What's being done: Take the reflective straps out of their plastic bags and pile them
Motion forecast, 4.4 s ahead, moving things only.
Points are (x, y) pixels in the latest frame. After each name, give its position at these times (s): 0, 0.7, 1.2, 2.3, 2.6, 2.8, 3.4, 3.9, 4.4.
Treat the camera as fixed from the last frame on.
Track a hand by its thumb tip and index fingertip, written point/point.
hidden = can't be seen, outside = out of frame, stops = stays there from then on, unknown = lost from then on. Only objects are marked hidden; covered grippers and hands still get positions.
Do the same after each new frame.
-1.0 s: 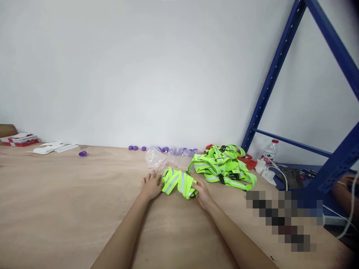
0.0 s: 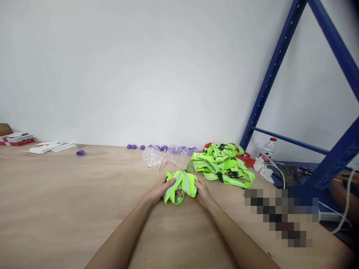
left hand: (175, 176)/(180, 181) (177, 178)/(178, 174) unknown
right hand: (190, 177)/(187, 177) (192, 174)/(192, 170) (188, 179)/(183, 179) (187, 185)/(187, 181) (190, 183)/(187, 181) (191, 182)/(186, 182) (179, 191)/(180, 182) (184, 187)/(185, 185) (188, 185)/(188, 182)

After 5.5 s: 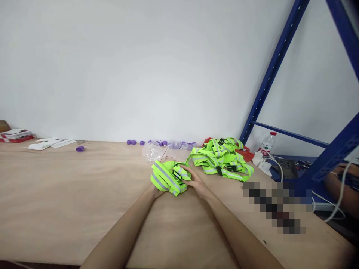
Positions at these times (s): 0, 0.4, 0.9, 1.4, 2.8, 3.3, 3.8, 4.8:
neon green reflective strap: (170, 177) (172, 178) (175, 173) (183, 178) (177, 188) (176, 180) (178, 182) (175, 188)
right hand: (184, 180)/(181, 165) (181, 177)/(179, 172) (191, 174)/(191, 168) (195, 168)/(195, 165) (187, 181)/(181, 177) (182, 178)/(181, 171) (182, 179)/(180, 173) (185, 184)/(176, 175)

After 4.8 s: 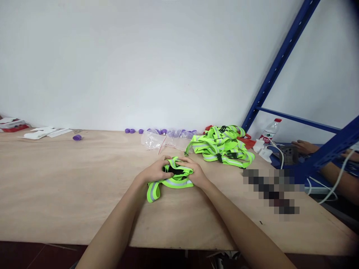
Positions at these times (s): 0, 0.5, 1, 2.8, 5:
neon green reflective strap: (174, 175) (175, 173) (175, 174) (189, 185) (238, 106)
left hand: (173, 175)/(178, 169) (168, 172)/(175, 167) (165, 167)/(170, 167) (187, 177)/(188, 162) (179, 162)/(181, 164)
right hand: (185, 171)/(176, 162) (188, 172)/(177, 163) (185, 167)/(183, 166) (197, 154)/(196, 149) (233, 103)/(241, 98)

